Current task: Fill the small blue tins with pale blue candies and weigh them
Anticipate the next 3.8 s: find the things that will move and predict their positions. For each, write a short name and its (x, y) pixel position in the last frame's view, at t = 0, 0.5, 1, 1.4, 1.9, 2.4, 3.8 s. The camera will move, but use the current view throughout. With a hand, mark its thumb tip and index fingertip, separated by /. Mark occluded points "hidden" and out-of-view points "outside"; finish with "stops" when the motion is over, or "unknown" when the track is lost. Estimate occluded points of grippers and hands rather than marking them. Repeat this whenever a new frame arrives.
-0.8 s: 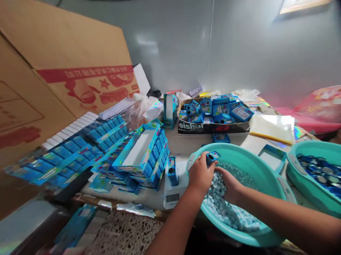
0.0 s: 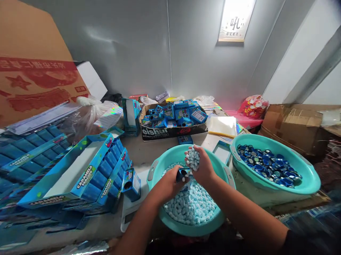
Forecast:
small blue tin: (182, 175) (182, 175) (182, 177) (180, 176) (179, 176) (179, 176) (173, 172)
handful of pale blue candies: (193, 159) (190, 161) (187, 163) (186, 164) (185, 166) (184, 171) hidden
left hand: (188, 179)/(187, 175) (190, 180)/(189, 175) (189, 182)/(189, 174) (188, 181)/(189, 166) (186, 180)/(187, 168) (186, 180)/(188, 172) (185, 181)/(176, 164)
right hand: (193, 147)/(190, 148) (190, 148)/(188, 152) (188, 150)/(186, 154) (185, 151)/(185, 157) (186, 151)/(187, 160) (185, 150)/(186, 162) (172, 176)/(174, 175)

